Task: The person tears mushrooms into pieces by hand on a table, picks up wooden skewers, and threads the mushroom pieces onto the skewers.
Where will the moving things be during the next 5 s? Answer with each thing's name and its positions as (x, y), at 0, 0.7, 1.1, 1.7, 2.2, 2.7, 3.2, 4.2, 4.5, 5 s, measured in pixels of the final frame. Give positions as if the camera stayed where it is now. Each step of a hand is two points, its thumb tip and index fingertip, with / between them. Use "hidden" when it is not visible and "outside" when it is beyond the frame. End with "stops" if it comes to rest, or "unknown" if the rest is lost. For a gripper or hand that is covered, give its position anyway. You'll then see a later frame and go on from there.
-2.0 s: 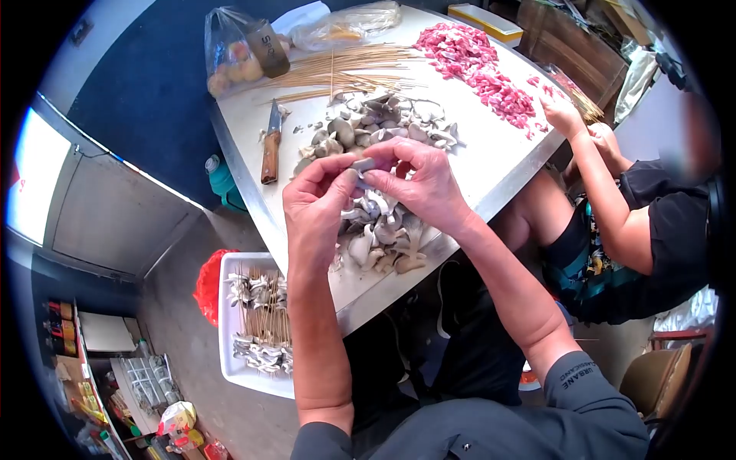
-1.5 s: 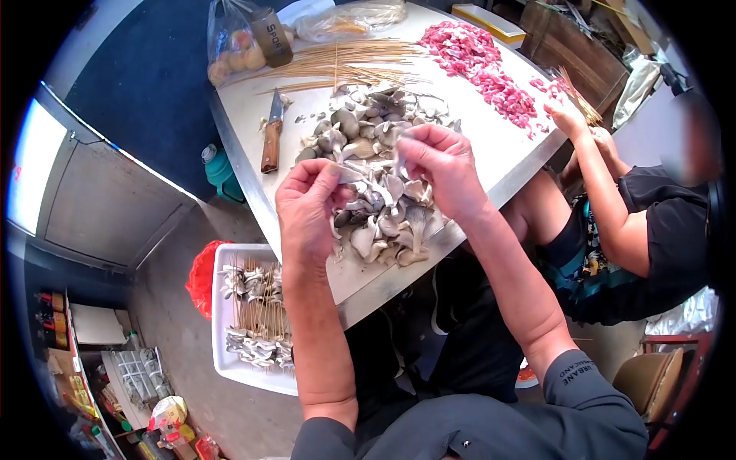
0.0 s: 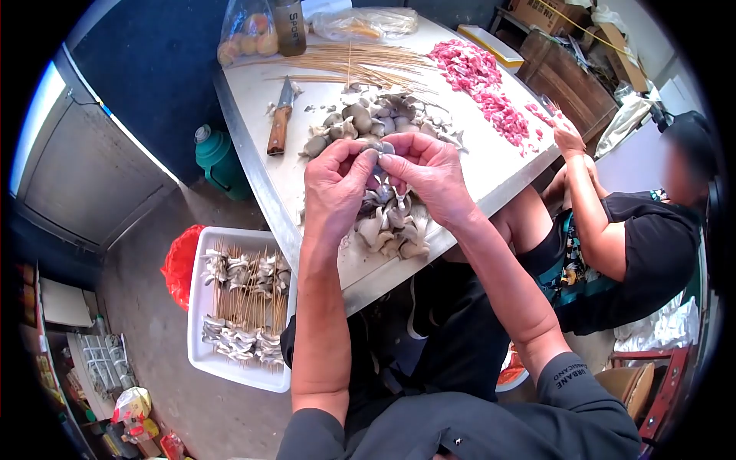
grey oyster mushroom: (381, 153) (366, 172) hidden hidden hidden hidden hidden hidden hidden hidden
grey oyster mushroom with white stem: hidden hidden hidden (394, 139) (356, 136) (379, 164) (348, 162) hidden hidden hidden
left hand: (373, 151)/(376, 145) (362, 149)/(366, 146) (366, 152)/(367, 146) (336, 141)/(339, 132) (346, 140)/(358, 143) (373, 155)/(379, 156) (339, 146)/(346, 146) (306, 148)/(313, 137) (315, 140)/(315, 133) (351, 170)/(363, 159)
right hand: (384, 153)/(383, 149) (422, 150)/(421, 149) (407, 136)/(407, 129) (401, 139)/(397, 130) (377, 146)/(370, 134) (384, 157)/(383, 152) (416, 142)/(416, 145) (344, 137)/(343, 130) (365, 121)/(366, 118) (367, 131)/(368, 119)

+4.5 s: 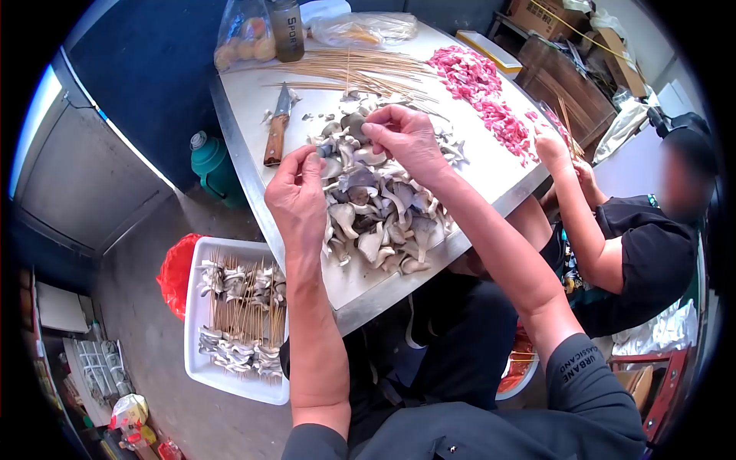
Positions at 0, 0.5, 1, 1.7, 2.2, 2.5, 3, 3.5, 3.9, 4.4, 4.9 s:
small dark grey oyster mushroom: (325, 148) (325, 148) (325, 148) (300, 150) (316, 162) (311, 160) (294, 177) hidden hidden hidden hidden
round grey oyster mushroom: hidden hidden hidden hidden hidden hidden (324, 168) (318, 174) (315, 154) (329, 167) (342, 179)
left hand: (314, 153)/(314, 145) (351, 185)/(363, 173) (282, 162)/(289, 147) (276, 163)/(270, 151) (329, 164)/(323, 140) (325, 157)/(328, 154) (294, 156)/(300, 157) (294, 161)/(292, 156) (295, 153)/(298, 158) (318, 159)/(318, 161) (322, 156)/(326, 169)
right hand: (366, 133)/(366, 129) (367, 143)/(368, 129) (358, 153)/(358, 144) (320, 140)/(312, 132) (337, 141)/(333, 148) (338, 157)/(337, 153) (364, 141)/(363, 140) (339, 170)/(332, 160) (340, 153)/(333, 146) (349, 153)/(349, 137) (346, 165)/(349, 163)

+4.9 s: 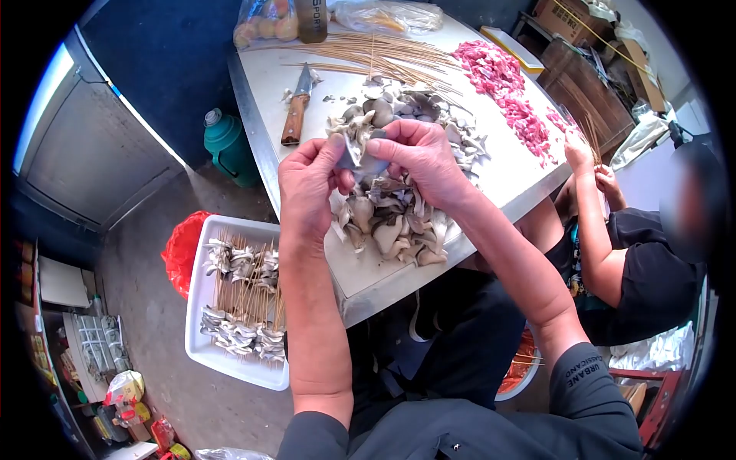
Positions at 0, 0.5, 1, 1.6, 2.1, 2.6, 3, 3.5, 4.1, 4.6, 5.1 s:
round grey oyster mushroom: (366, 162) (431, 153) hidden hidden hidden hidden hidden hidden hidden hidden hidden
large grey oyster mushroom: hidden hidden hidden (373, 121) (336, 140) (372, 160) (365, 170) (360, 164) (375, 150) (344, 154) hidden
left hand: (346, 138)/(349, 151) (322, 140)/(317, 135) (328, 138)/(329, 136) (337, 132)/(341, 135) (330, 132)/(337, 131) (363, 151)/(366, 151) (352, 142)/(357, 148) (361, 150)/(366, 135) (365, 152)/(368, 156) (329, 138)/(332, 139) (315, 140)/(307, 133)
right hand: (370, 149)/(373, 147) (440, 122)/(439, 125) (389, 142)/(377, 125) (390, 107)/(379, 90) (377, 140)/(380, 121) (376, 154)/(371, 145) (393, 134)/(396, 132) (400, 146)/(403, 132) (377, 162)/(380, 159) (408, 137)/(412, 141) (389, 126)/(395, 120)

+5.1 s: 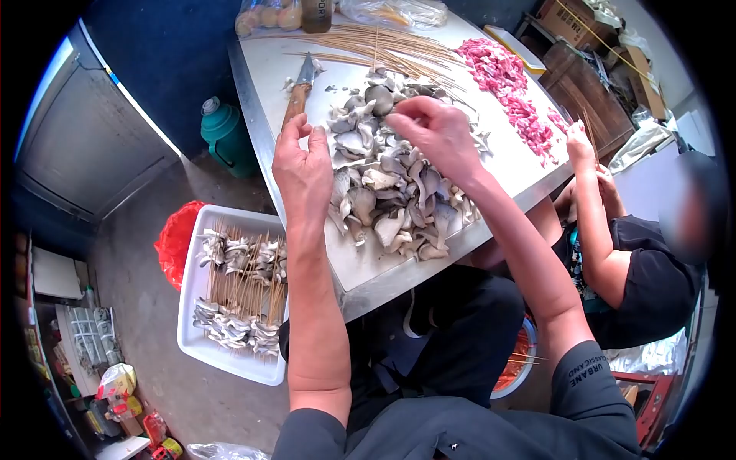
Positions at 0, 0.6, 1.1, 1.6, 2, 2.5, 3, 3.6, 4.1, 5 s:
small grey oyster mushroom: hidden (377, 115) (341, 129) (367, 141) (359, 147) hidden hidden hidden hidden hidden
blue-grey oyster mushroom: hidden hidden hidden hidden hidden hidden (369, 111) (354, 138) (367, 145) hidden
left hand: (318, 129)/(310, 122) (332, 126)/(328, 119) (327, 123)/(327, 123) (362, 137)/(364, 137) (344, 130)/(348, 131) (329, 125)/(328, 118) (321, 124)/(322, 121) (343, 129)/(343, 122) (352, 133)/(354, 127) (338, 127)/(341, 123)
right hand: (395, 117)/(401, 111) (387, 127)/(378, 107) (379, 131)/(375, 123) (370, 148)/(375, 143) (388, 121)/(391, 126) (386, 127)/(391, 114) (377, 111)/(376, 106) (374, 133)/(375, 127) (387, 129)/(382, 124) (401, 114)/(405, 109)

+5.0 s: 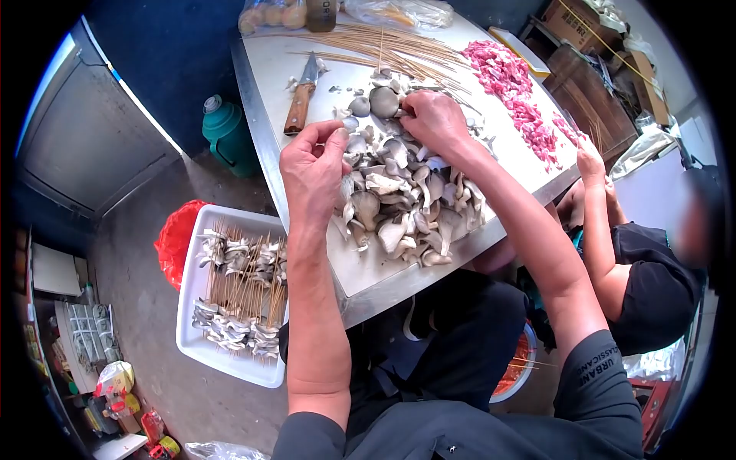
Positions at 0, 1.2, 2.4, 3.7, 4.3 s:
grey oyster mushroom: (404, 112) (373, 142) (406, 132) hidden hidden
broad grey oyster mushroom: hidden hidden hidden (472, 102) (440, 96)
left hand: (343, 130)/(345, 125) (366, 138)/(369, 125) (367, 134)/(363, 121) (355, 126)/(359, 120) (427, 86)/(424, 87)
right hand: (406, 117)/(410, 111) (372, 150)/(372, 137) (413, 143)/(412, 130) (482, 109)/(483, 104) (467, 116)/(453, 105)

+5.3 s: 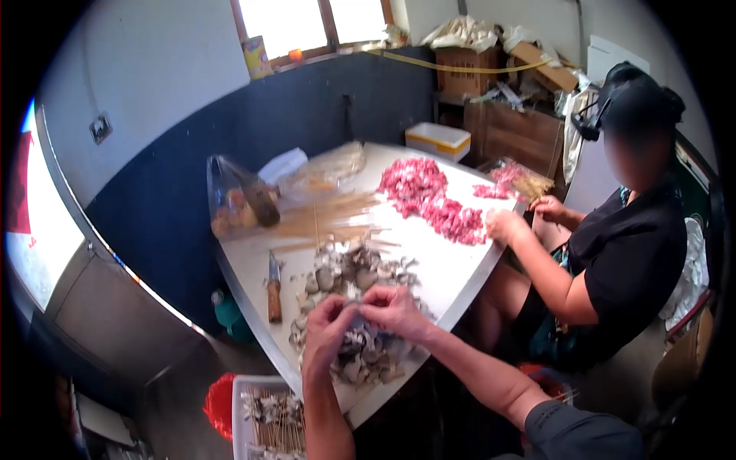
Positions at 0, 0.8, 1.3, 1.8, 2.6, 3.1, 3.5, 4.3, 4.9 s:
broad grey oyster mushroom: (354, 310) (337, 313) (350, 309) (354, 313) hidden hidden hidden hidden hidden
large grey-beige oyster mushroom: hidden (364, 277) (364, 277) (364, 277) (364, 277) (364, 277) (362, 278) (345, 279) (341, 304)
left hand: (353, 305)/(355, 304) (324, 294)/(333, 293) (337, 297)/(340, 298) (342, 301)/(346, 310) (320, 294)/(320, 297) (307, 295)/(310, 297) (306, 295)/(310, 297) (322, 296)/(317, 289) (331, 301)/(334, 302)
right hand: (361, 308)/(362, 309) (372, 289)/(373, 279) (354, 312)/(355, 309) (357, 309)/(357, 306) (387, 267)/(390, 278) (366, 277)/(361, 273) (359, 270)/(359, 264) (349, 274)/(349, 271) (339, 305)/(338, 297)

